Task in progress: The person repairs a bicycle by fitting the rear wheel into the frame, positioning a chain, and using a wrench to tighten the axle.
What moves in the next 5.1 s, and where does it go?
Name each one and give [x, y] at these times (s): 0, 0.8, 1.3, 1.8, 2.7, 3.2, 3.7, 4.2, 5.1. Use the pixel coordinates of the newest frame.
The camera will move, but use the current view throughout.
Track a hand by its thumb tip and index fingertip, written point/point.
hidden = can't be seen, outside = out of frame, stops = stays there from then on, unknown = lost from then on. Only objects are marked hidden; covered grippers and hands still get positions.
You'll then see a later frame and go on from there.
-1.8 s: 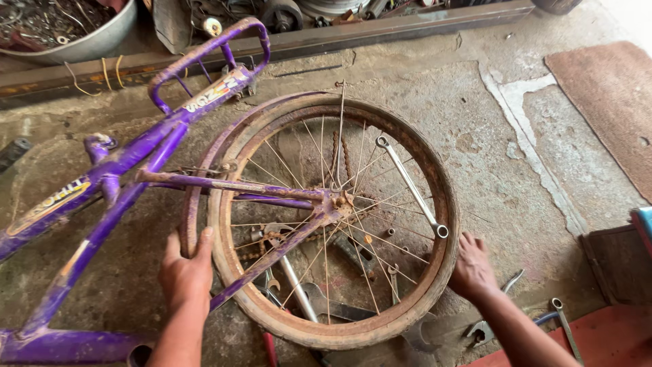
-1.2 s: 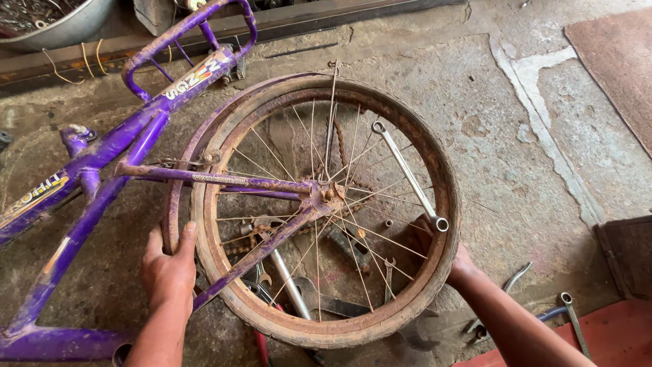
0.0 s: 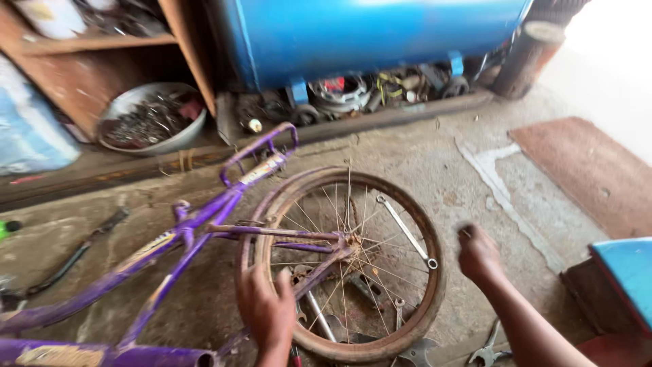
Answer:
long silver ring spanner: [406, 231] hidden hidden hidden hidden [399, 225] [406, 235] [403, 240] [472, 302]
small metal nuts: [466, 233] outside outside outside hidden hidden hidden hidden hidden
left hand: [284, 274]/[263, 268] outside outside outside outside [220, 230]/[211, 223] [297, 216]/[286, 205] [297, 225]/[283, 209] [295, 251]/[277, 229]
right hand: [461, 233]/[461, 229] outside outside outside [227, 229]/[239, 211] [405, 254]/[423, 240] [414, 267]/[430, 275] [429, 249]/[418, 260] [350, 222]/[354, 227]

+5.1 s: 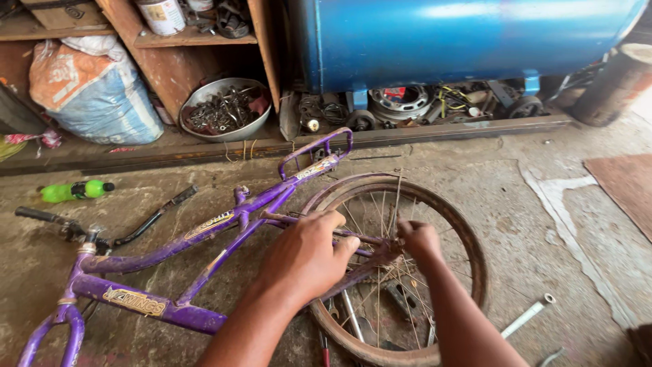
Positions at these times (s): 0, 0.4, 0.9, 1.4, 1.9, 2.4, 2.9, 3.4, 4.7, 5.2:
purple bicycle frame: [236, 243] [236, 243] [226, 251] [206, 262] [207, 252] [205, 257] [178, 261] [172, 265] [209, 282] [229, 271]
rusty rear bicycle wheel: [392, 260] [392, 260] [397, 258] [452, 272] [569, 215] [422, 144] [357, 174] [395, 157] [437, 126] [430, 124]
rusty bicycle chain: [384, 270] [384, 270] [384, 270] [384, 270] [384, 270] [384, 270] [384, 270] [384, 270] [380, 278] [380, 289]
left hand: [356, 241]/[339, 220] [291, 229]/[277, 221] [164, 225]/[149, 215] [99, 263]/[130, 264] [77, 216]/[134, 229] [34, 233]/[105, 229] outside outside [335, 217]/[300, 160] [337, 220]/[299, 156]
right hand: [399, 224]/[402, 229] [347, 250]/[345, 241] [292, 314]/[295, 304] [292, 274]/[301, 267] [305, 301]/[305, 224] [234, 216]/[205, 148] [225, 216]/[196, 151] [224, 201]/[182, 138] [427, 240]/[434, 243] [464, 226]/[458, 227]

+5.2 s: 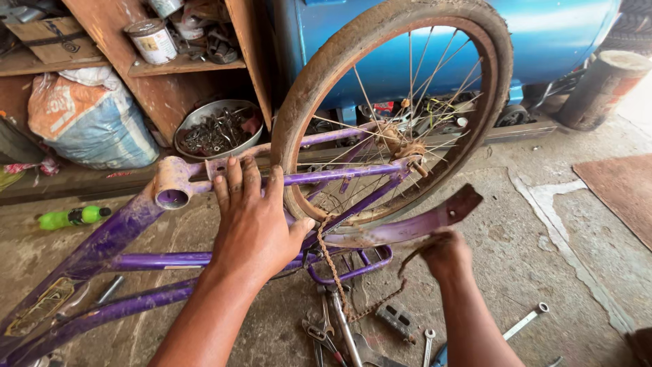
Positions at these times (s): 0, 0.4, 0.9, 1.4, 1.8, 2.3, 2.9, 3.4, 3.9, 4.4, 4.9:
purple bicycle frame: [188, 261] [216, 249] [298, 232] stops
rusty rear bicycle wheel: [395, 127] [399, 124] [409, 123] stops
rusty bicycle chain: [372, 301] [398, 279] [465, 257] [441, 229] [494, 220] [441, 198] [453, 179] [393, 205] [393, 223] [379, 289] [379, 289]
thin wire mudguard stay: hidden hidden [494, 154] [543, 126] [590, 43] [597, 52] [591, 44] [573, 110] [614, 194] [569, 162] [519, 175]
left hand: [310, 222]/[273, 161] [310, 227]/[276, 162] [416, 209]/[406, 188] [418, 228]/[406, 205] [466, 215]/[446, 181] [489, 223]/[460, 185] [471, 192]/[460, 193] [464, 195]/[460, 191] [471, 233]/[458, 212] [453, 251]/[435, 225] [327, 170]/[318, 161]
right hand: [449, 231]/[443, 233] [449, 204]/[447, 196] [469, 196]/[464, 195] [498, 161]/[494, 157] [513, 131]/[509, 133] [513, 142]/[511, 142] [511, 127]/[504, 128] [539, 168]/[535, 164] [563, 216]/[563, 221] [542, 211]/[544, 205] [459, 207]/[467, 212]

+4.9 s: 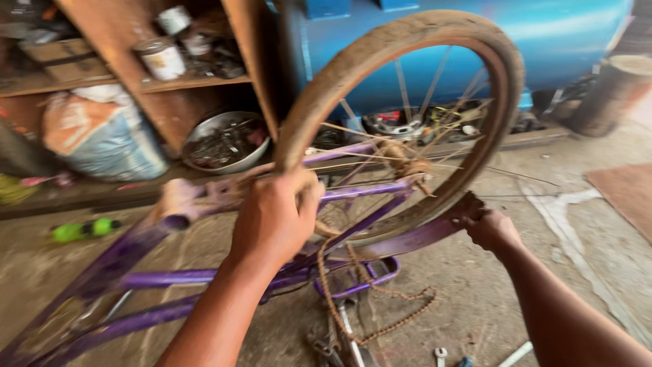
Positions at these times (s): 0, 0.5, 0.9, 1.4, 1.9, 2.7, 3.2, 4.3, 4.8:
purple bicycle frame: [194, 277] [151, 297] [164, 285] [176, 286] [164, 288] [193, 229] [172, 279] [191, 284] [169, 294]
rusty rear bicycle wheel: [402, 143] [386, 147] [398, 148] [400, 151] [400, 148] [398, 148] [392, 161] [405, 158] [404, 167]
left hand: [320, 191]/[313, 182] [281, 195]/[258, 166] [298, 179]/[277, 165] [301, 177]/[286, 157] [304, 185]/[288, 147] [299, 185]/[283, 156] [297, 182]/[289, 179] [307, 185]/[296, 173] [304, 186]/[294, 176]
right hand: [460, 220]/[469, 225] [432, 163]/[438, 160] [416, 181]/[426, 175] [418, 194]/[430, 171] [437, 170]/[439, 170] [254, 185]/[244, 172] [289, 102]/[309, 118] [462, 174]/[453, 188] [329, 286]/[330, 289]

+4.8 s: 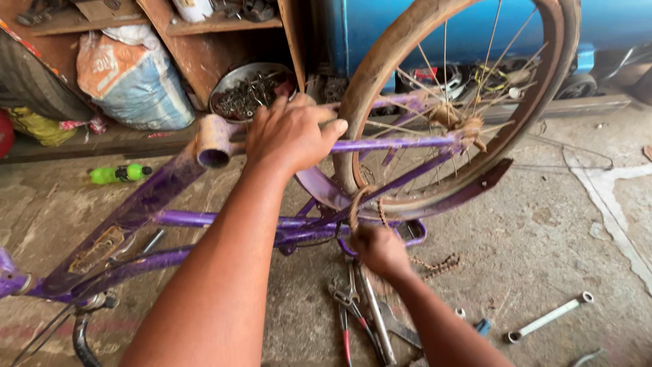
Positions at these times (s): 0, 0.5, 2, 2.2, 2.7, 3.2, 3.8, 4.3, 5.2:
purple bicycle frame: [209, 219] [274, 224] [250, 224] [243, 225] [235, 225] [227, 221] [225, 219] [239, 222] [237, 223]
rusty rear bicycle wheel: [453, 107] [460, 116] [457, 118] [452, 118] [442, 119] [433, 118] [434, 119] [436, 125] [435, 126]
rusty bicycle chain: [392, 250] [443, 207] [429, 230] [427, 230] [418, 231] stops
small silver wrench: [460, 320] [460, 320] hidden hidden hidden [353, 239] [374, 230] [375, 219] [365, 235]
left hand: [342, 124]/[330, 116] [351, 128]/[336, 121] [342, 123]/[335, 121] [341, 123]/[333, 119] [373, 162]/[338, 116] [365, 162]/[329, 127] [370, 161]/[320, 131] [372, 164]/[318, 135] [371, 164]/[325, 127]
right hand: [357, 236]/[357, 239] [454, 212]/[460, 201] [405, 225]/[409, 212] [403, 231]/[407, 221] [393, 230]/[395, 228] [349, 246]/[346, 254] [378, 237]/[380, 232] [378, 222]/[380, 225] [366, 245]/[360, 247]

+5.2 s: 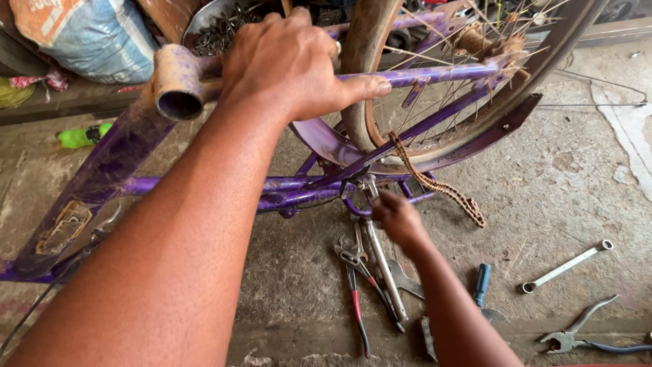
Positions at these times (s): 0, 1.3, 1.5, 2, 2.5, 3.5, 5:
purple bicycle frame: [219, 185] [214, 182] [209, 182] [213, 182] [210, 182] [204, 186] [189, 174]
rusty rear bicycle wheel: [474, 41] [465, 45] [462, 43] [468, 43] [466, 42] [442, 50] outside
small silver wrench: [374, 192] [372, 191] [371, 185] [375, 183] [379, 184] [326, 211] hidden
left hand: [386, 100]/[323, 55] [381, 97]/[323, 56] [378, 99]/[321, 58] [381, 98]/[328, 54] [379, 101]/[325, 56] [383, 99]/[320, 54] [378, 89]/[327, 41]
right hand: [374, 202]/[367, 205] [367, 180]/[361, 192] [364, 179]/[360, 185] [365, 180]/[364, 186] [366, 184]/[365, 182] [316, 205]/[311, 210] [464, 155]/[457, 144]

